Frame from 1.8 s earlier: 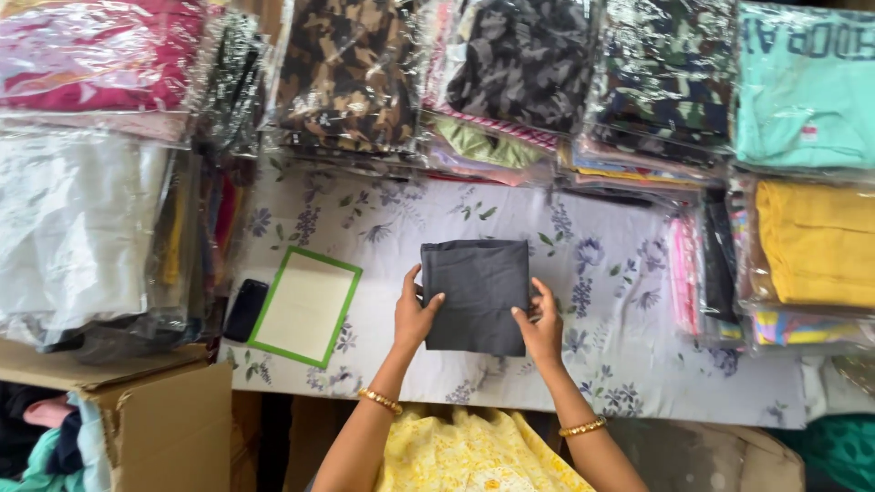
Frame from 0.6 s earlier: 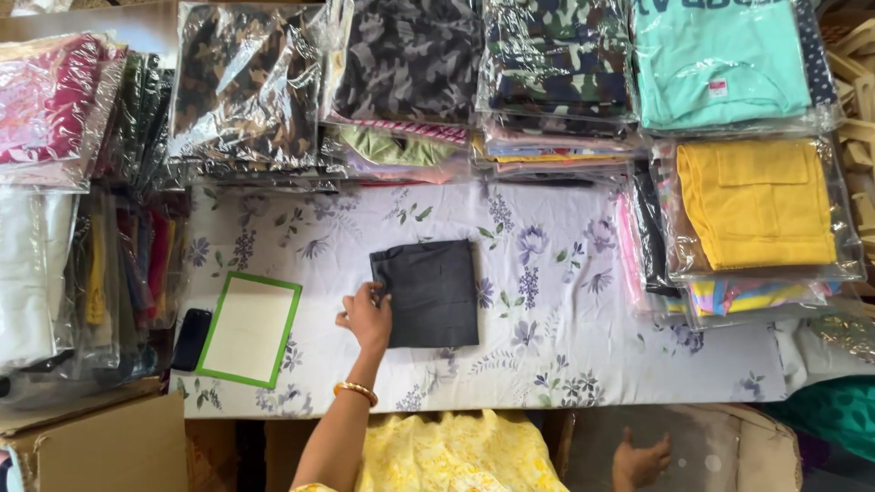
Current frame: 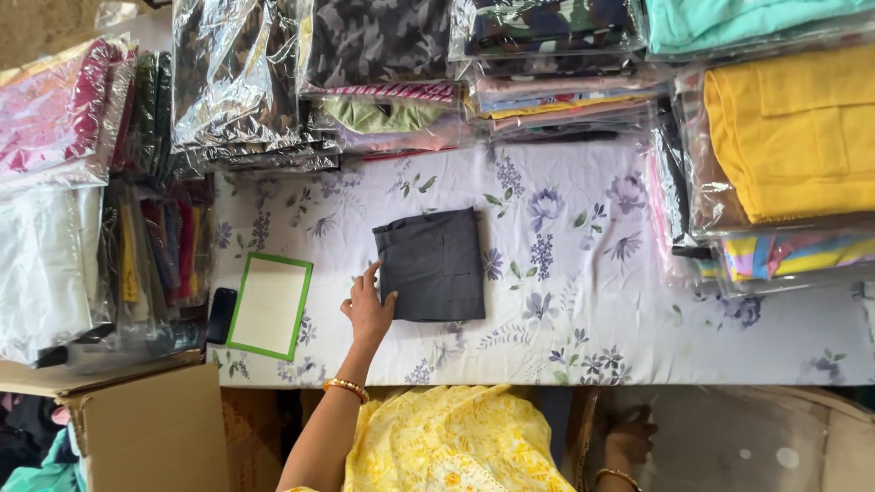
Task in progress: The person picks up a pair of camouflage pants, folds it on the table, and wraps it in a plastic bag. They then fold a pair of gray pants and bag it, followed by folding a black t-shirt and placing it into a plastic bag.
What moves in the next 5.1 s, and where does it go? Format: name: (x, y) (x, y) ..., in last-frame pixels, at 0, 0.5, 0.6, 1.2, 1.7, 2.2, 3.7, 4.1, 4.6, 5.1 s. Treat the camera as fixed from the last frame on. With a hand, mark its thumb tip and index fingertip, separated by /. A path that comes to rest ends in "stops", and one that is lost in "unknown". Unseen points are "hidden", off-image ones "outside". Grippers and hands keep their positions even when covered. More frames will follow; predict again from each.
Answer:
folded gray pants: (431, 267) (431, 267) (431, 267) (431, 267) (431, 267) (431, 267) (491, 261) (417, 294) (418, 267) (411, 248)
clear plastic bag: hidden (633, 457) (637, 452) (608, 433) (658, 447) (246, 269) (282, 298) (275, 304) stops
left hand: (395, 298)/(377, 266) (392, 294)/(376, 265) (390, 293)/(377, 266) (386, 306)/(377, 286) (390, 297)/(379, 273) (354, 268)/(384, 260) (351, 324)/(348, 299) (367, 342)/(353, 315) (390, 305)/(368, 284) (422, 287)/(425, 272)
right hand: (611, 416)/(644, 411) (648, 422)/(650, 422) (653, 422)/(663, 406) (627, 424)/(626, 425) (704, 416)/(709, 414) (416, 331)/(413, 323) (503, 293)/(511, 260) (451, 274)/(438, 242) (458, 285)/(479, 256) (418, 307)/(437, 261)

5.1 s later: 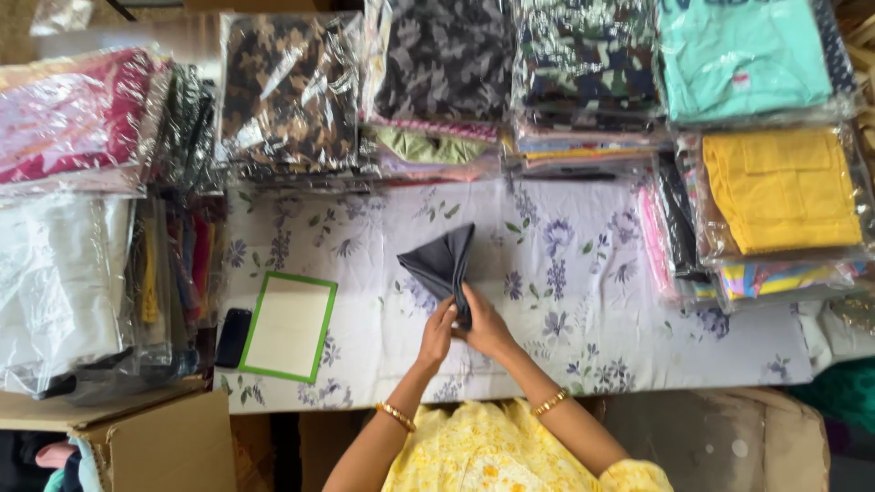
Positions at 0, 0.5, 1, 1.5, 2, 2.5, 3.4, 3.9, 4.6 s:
folded gray pants: (444, 271) (493, 273) (537, 275) (485, 341) (485, 357) (486, 307) (475, 286) (451, 266) (440, 245)
clear plastic bag: (421, 309) (432, 318) (437, 290) (450, 290) (472, 306) (500, 294) (478, 280) (473, 269) (456, 259)
left hand: (453, 309)/(452, 294) (425, 357)/(426, 339) (446, 330)/(443, 331) (442, 322)/(445, 317) (458, 326)/(478, 302) (474, 347)/(504, 316) (485, 366)/(513, 332) (486, 390)/(505, 362) (457, 371)/(468, 345)
right hand: (451, 328)/(468, 284) (516, 313)/(519, 288) (550, 322)/(563, 301) (523, 380)/(520, 361) (514, 389)/(511, 359) (501, 351)/(502, 327) (491, 354)/(484, 327) (459, 321)/(447, 287) (477, 313)/(472, 285)

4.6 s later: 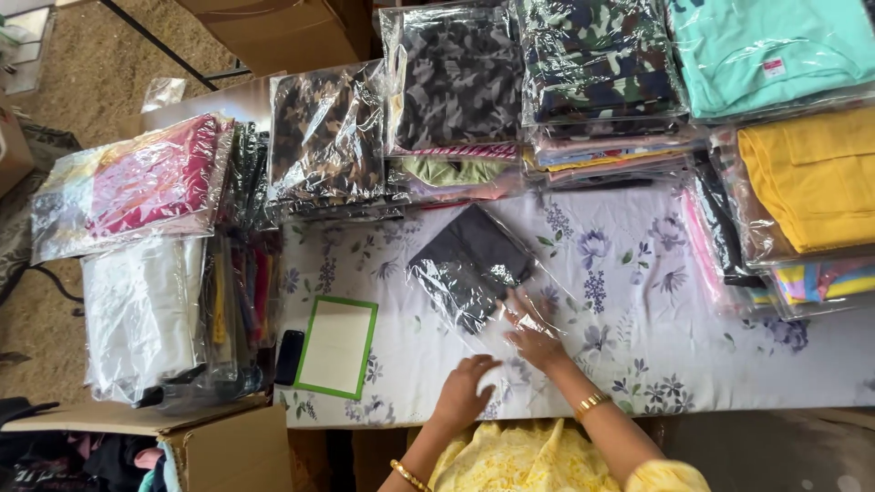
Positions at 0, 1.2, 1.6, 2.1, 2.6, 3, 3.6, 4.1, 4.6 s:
folded gray pants: (470, 267) (472, 285) (469, 273) (481, 295) (473, 321) (473, 321) (473, 321) (473, 321) (479, 325)
clear plastic bag: (481, 277) (476, 292) (470, 277) (481, 295) (473, 321) (473, 321) (473, 321) (473, 321) (479, 325)
left hand: (490, 390)/(499, 363) (439, 357)/(417, 325) (424, 325)/(421, 304) (424, 359)/(431, 349) (463, 324)/(455, 301) (478, 323)/(464, 295) (478, 322)/(464, 294) (459, 328)/(443, 303) (441, 356)/(409, 346)
right hand: (510, 332)/(502, 303) (539, 302)/(538, 279) (529, 288)/(518, 269) (552, 330)/(547, 327) (487, 325)/(484, 296) (481, 330)/(475, 297) (482, 328)/(474, 295) (499, 326)/(497, 295) (531, 339)/(543, 320)

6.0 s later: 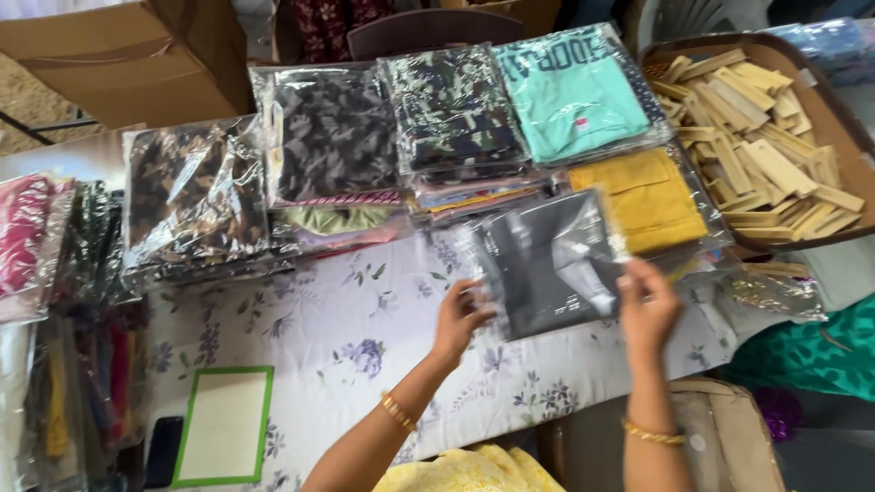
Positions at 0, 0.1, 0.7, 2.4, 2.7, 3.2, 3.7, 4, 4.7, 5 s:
folded gray pants: (550, 265) (587, 249) (641, 204) (653, 197) stops
clear plastic bag: (545, 265) (582, 249) (637, 205) (651, 197) stops
black printed t-shirt: hidden hidden hidden hidden hidden hidden hidden (333, 364) (433, 354) (438, 351)
left hand: (487, 313)/(480, 286) (523, 294)/(516, 265) (600, 250)/(576, 216) unknown
right hand: (623, 280)/(629, 264) (670, 263)/(678, 244) (672, 215)/(708, 188) (420, 394)/(417, 358) (420, 393)/(418, 356) (422, 397)/(416, 362) (427, 393)/(418, 364) (432, 381)/(432, 338) (521, 318)/(512, 309) (532, 328)/(524, 320)

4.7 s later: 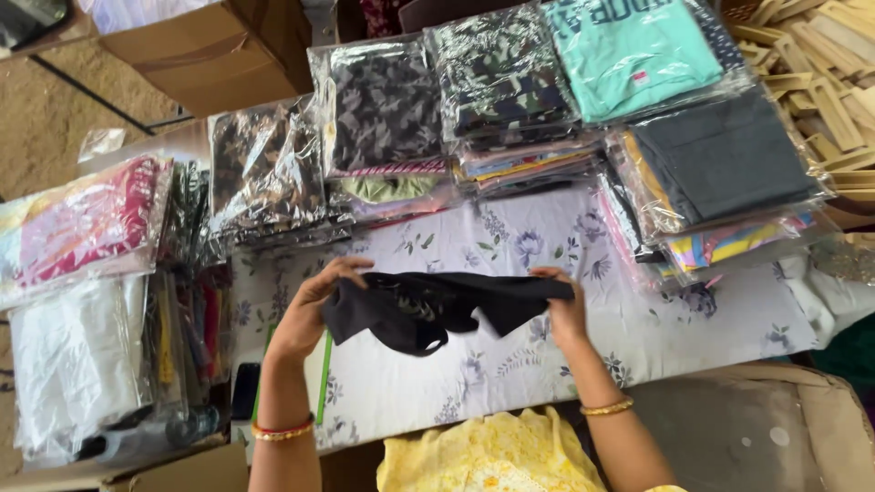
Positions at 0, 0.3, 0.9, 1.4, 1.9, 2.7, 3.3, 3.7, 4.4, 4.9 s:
black printed t-shirt: (440, 306) (450, 306) (461, 316) (423, 267) (424, 251) (441, 300) stops
left hand: (351, 289)/(362, 290) (342, 308)/(349, 312) (353, 353)/(361, 332) (307, 244)/(309, 231) (322, 300)/(329, 290) (354, 342)/(347, 328) (343, 366)/(335, 340) (348, 384)/(342, 358) (382, 360)/(371, 333) (342, 275)/(335, 266)
right hand: (539, 283)/(531, 273) (546, 293)/(539, 284) (545, 271)/(547, 266) (520, 196)/(524, 195) (554, 279)/(547, 267) (541, 320)/(548, 314) (547, 312)/(555, 309) (550, 325)/(559, 321) (523, 325)/(534, 292) (514, 242)/(513, 228)

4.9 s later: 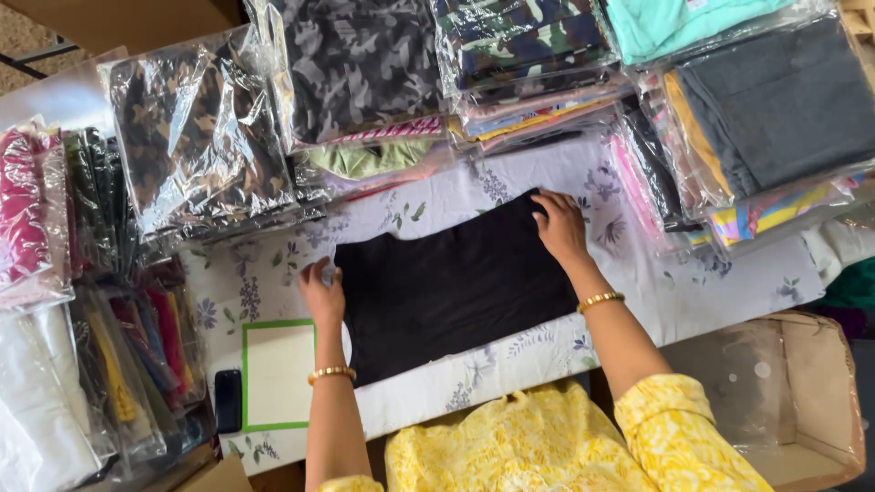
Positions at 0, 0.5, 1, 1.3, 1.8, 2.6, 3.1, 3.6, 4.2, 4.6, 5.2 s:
black printed t-shirt: (455, 287) (458, 288) (466, 295) (466, 291) (461, 290) (459, 297) (461, 295) (459, 295) (441, 305) (406, 326) (399, 318)
left hand: (336, 269)/(326, 258) (337, 267)/(326, 263) (349, 288)/(340, 263) (343, 286)/(335, 277) (451, 323)/(454, 306) (406, 313)/(399, 293) (413, 315)/(404, 291) (485, 348)/(484, 324) (447, 330)/(457, 315) (388, 344)/(379, 329) (374, 368)/(340, 349)
right hand: (536, 213)/(535, 196) (548, 202)/(545, 202) (544, 225)/(541, 205) (563, 217)/(566, 211) (555, 231)/(556, 208) (563, 242)/(564, 237) (561, 253)/(570, 245) (561, 257)/(578, 247) (496, 271)/(509, 258) (403, 321)/(399, 307) (349, 296)/(348, 284)

